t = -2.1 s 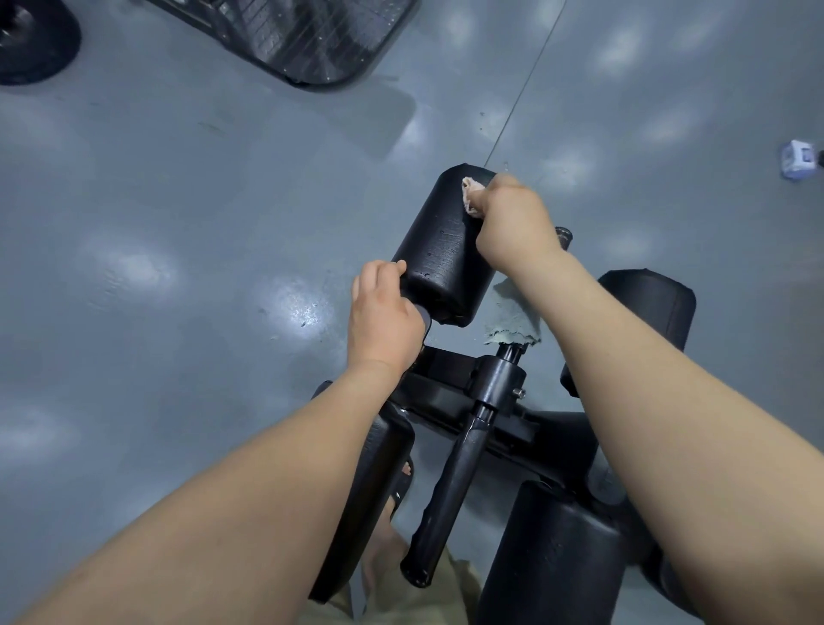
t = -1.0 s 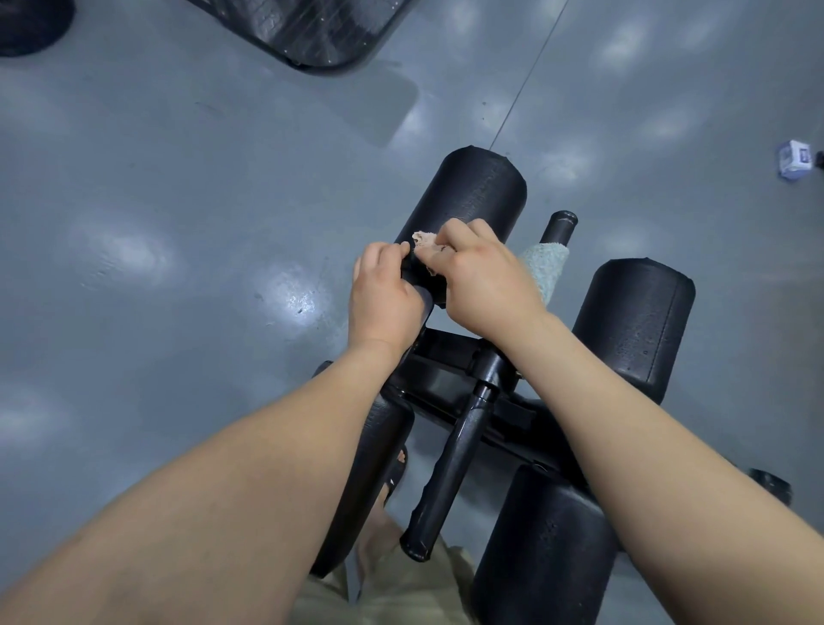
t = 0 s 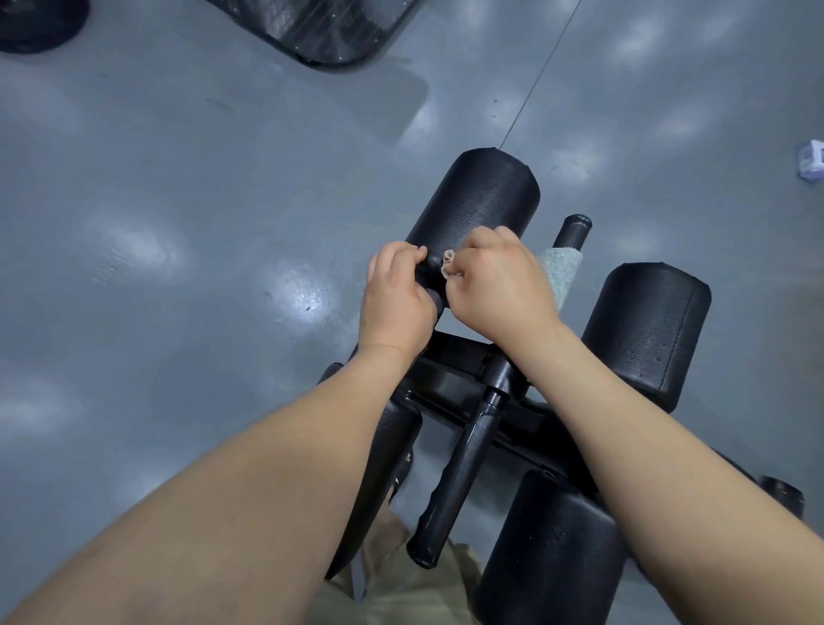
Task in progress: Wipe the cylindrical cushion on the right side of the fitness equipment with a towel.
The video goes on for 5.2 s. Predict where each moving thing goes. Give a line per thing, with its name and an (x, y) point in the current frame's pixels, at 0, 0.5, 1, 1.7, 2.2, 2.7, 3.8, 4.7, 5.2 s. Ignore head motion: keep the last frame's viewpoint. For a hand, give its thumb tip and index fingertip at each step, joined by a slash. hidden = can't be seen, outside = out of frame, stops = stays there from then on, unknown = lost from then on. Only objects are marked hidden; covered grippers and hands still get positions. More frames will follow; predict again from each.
small beige towel: (449, 264) (446, 262) (448, 240) (481, 191) (509, 153) (472, 195) (507, 157) (450, 240) (475, 220)
left hand: (407, 290)/(422, 258) (401, 290)/(420, 261) (401, 289)/(415, 258) (407, 287)/(418, 258) (414, 282)/(426, 261) (406, 289)/(422, 253) (407, 282)/(421, 256) (394, 290)/(404, 249) (400, 288)/(408, 245)
right hand: (463, 270)/(455, 277) (465, 271)/(455, 273) (468, 259)/(448, 227) (499, 207)/(485, 198) (529, 166)/(515, 171) (501, 207)/(471, 193) (532, 177)/(514, 170) (481, 250)/(452, 234) (502, 238)/(478, 227)

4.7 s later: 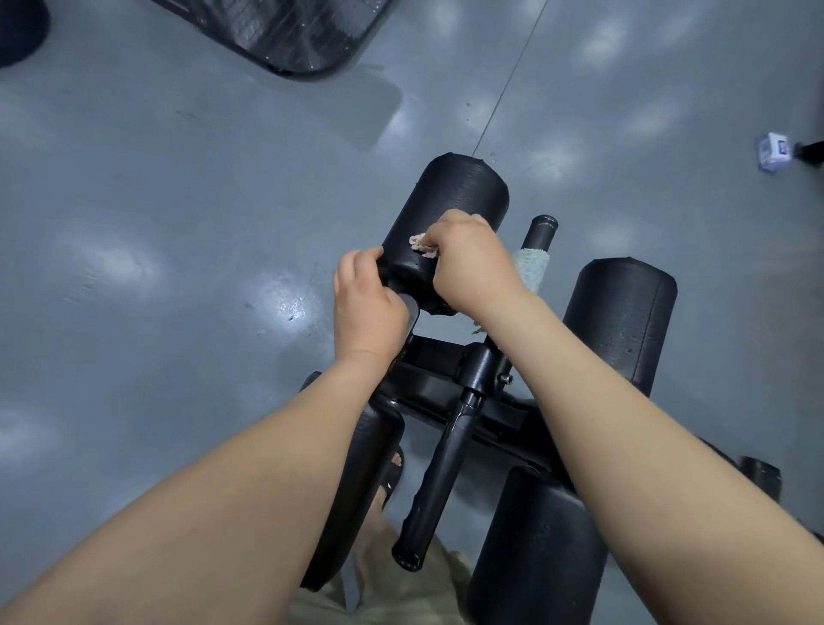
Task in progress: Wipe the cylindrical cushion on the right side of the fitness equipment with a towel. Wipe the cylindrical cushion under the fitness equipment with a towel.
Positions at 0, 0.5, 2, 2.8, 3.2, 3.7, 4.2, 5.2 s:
small beige towel: (422, 245) (446, 224) (435, 212) (418, 260) (439, 204) (418, 274) (474, 363) outside
left hand: (370, 297)/(379, 256) (376, 294)/(382, 251) (388, 286)/(406, 263) (380, 290)/(397, 257) (371, 291)/(375, 250) (372, 296)/(376, 257) (468, 406)/(459, 365) outside
right hand: (453, 253)/(425, 238) (473, 240)/(450, 231) (466, 215)/(427, 218) (452, 264)/(413, 260) (465, 215)/(440, 210) (439, 287)/(424, 279) (497, 336)/(499, 340) outside

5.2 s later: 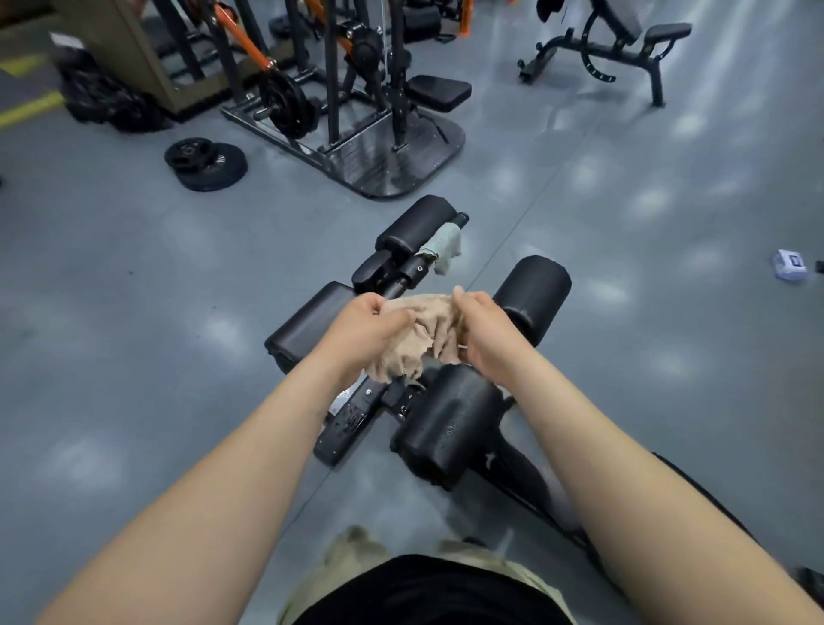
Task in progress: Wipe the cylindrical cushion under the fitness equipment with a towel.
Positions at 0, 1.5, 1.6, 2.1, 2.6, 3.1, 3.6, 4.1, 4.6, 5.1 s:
small beige towel: (416, 334) (528, 396) (527, 390) (499, 385) (483, 390) (460, 414) (439, 444) (426, 466) (447, 430) (482, 387)
left hand: (410, 315)/(398, 319) (442, 400)/(444, 407) (435, 411)/(438, 415) (424, 448)/(410, 432) (425, 451)/(411, 437) (419, 450)/(409, 437) (404, 452)/(406, 440) (405, 452)/(406, 439) (413, 449)/(408, 440) (421, 456)/(415, 445)
right hand: (451, 290)/(450, 308) (530, 369)/(529, 377) (528, 365)/(528, 372) (502, 379)/(494, 367) (485, 392)/(480, 386) (464, 421)/(458, 416) (450, 455)/(438, 448) (441, 481)/(426, 477) (458, 440)/(446, 435) (482, 372)/(476, 370)

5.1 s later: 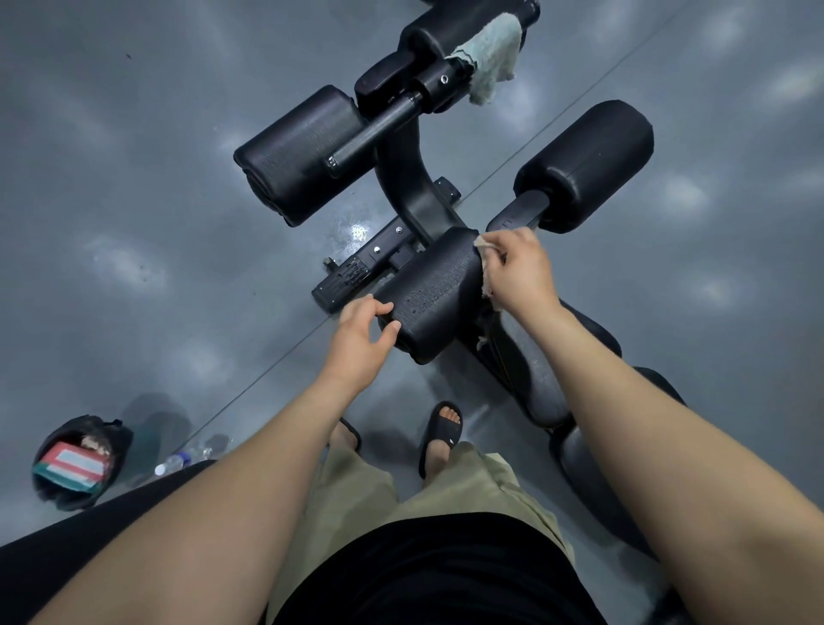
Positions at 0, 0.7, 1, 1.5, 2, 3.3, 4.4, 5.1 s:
small beige towel: (487, 262) (441, 284) (417, 305) (394, 330) (463, 327) (465, 270) (398, 321) (465, 317)
left hand: (394, 323)/(391, 311) (386, 322)/(390, 308) (376, 320)/(390, 309) (349, 337)/(385, 310) (395, 328)/(396, 318) (380, 321)/(384, 302) (350, 340)/(383, 310) (405, 333)/(390, 314)
right hand: (491, 243)/(485, 239) (447, 292)/(439, 283) (428, 315)/(416, 307) (410, 343)/(396, 335) (475, 302)/(462, 301) (470, 269)/(464, 265) (413, 341)/(400, 320) (487, 316)/(469, 300)

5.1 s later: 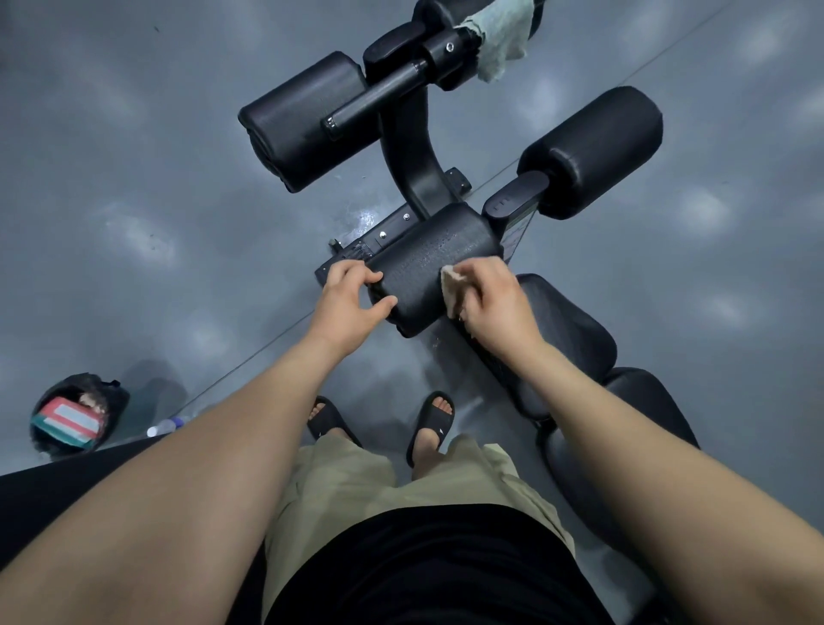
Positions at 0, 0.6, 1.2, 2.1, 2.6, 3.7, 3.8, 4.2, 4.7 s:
small beige towel: (452, 289) (473, 257) (483, 240) (482, 239) (396, 276) (438, 249) (416, 259) (454, 247) (476, 229)
left hand: (391, 301)/(379, 282) (397, 307)/(376, 272) (402, 311)/(376, 270) (402, 313)/(376, 272) (403, 317)/(373, 270) (403, 324)/(370, 272) (403, 324)/(370, 272) (399, 308)/(371, 271) (402, 313)/(373, 275)
right hand: (474, 289)/(458, 272) (474, 262)/(478, 258) (493, 245)/(487, 234) (488, 240)/(481, 231) (415, 295)/(398, 279) (450, 257)/(436, 244) (434, 273)/(417, 258) (464, 252)/(454, 239) (485, 231)/(474, 222)

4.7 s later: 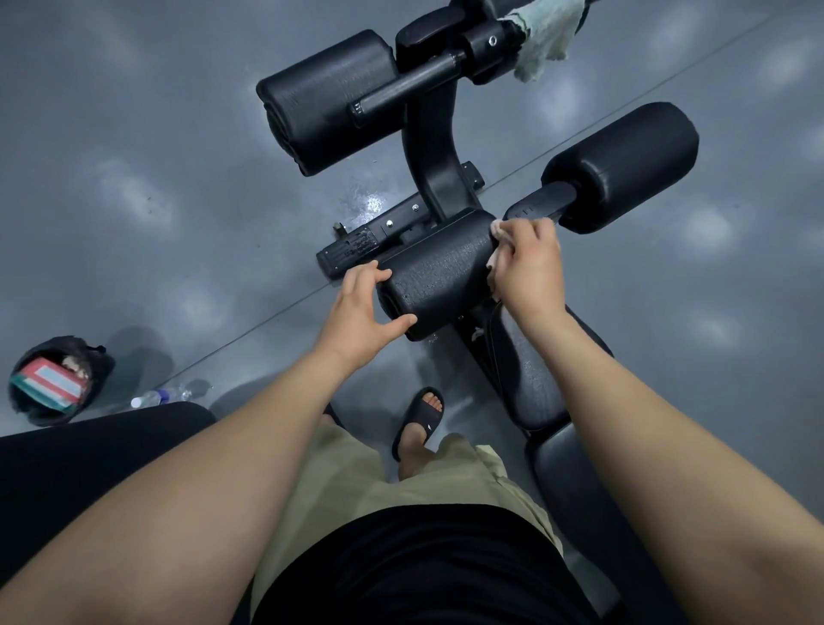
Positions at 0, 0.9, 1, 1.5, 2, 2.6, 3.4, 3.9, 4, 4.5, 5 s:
small beige towel: (498, 238) (449, 262) (474, 247) (456, 257) (443, 266) (462, 251) (466, 263) (386, 305) (410, 299) (397, 308) (446, 299)
left hand: (412, 317)/(386, 274) (411, 322)/(396, 289) (411, 324)/(397, 292) (415, 329)/(394, 271) (417, 329)/(396, 270) (394, 320)/(392, 273) (352, 283)/(391, 277) (352, 278)/(391, 276) (358, 279)/(391, 274) (361, 285)/(390, 275) (366, 286)/(390, 274)
right hand: (508, 242)/(497, 230) (468, 277)/(452, 259) (488, 257)/(477, 243) (473, 271)/(457, 253) (462, 283)/(447, 265) (474, 271)/(463, 252) (470, 278)/(470, 257) (400, 327)/(386, 301) (422, 324)/(412, 298) (400, 331)/(393, 314) (477, 300)/(476, 298)

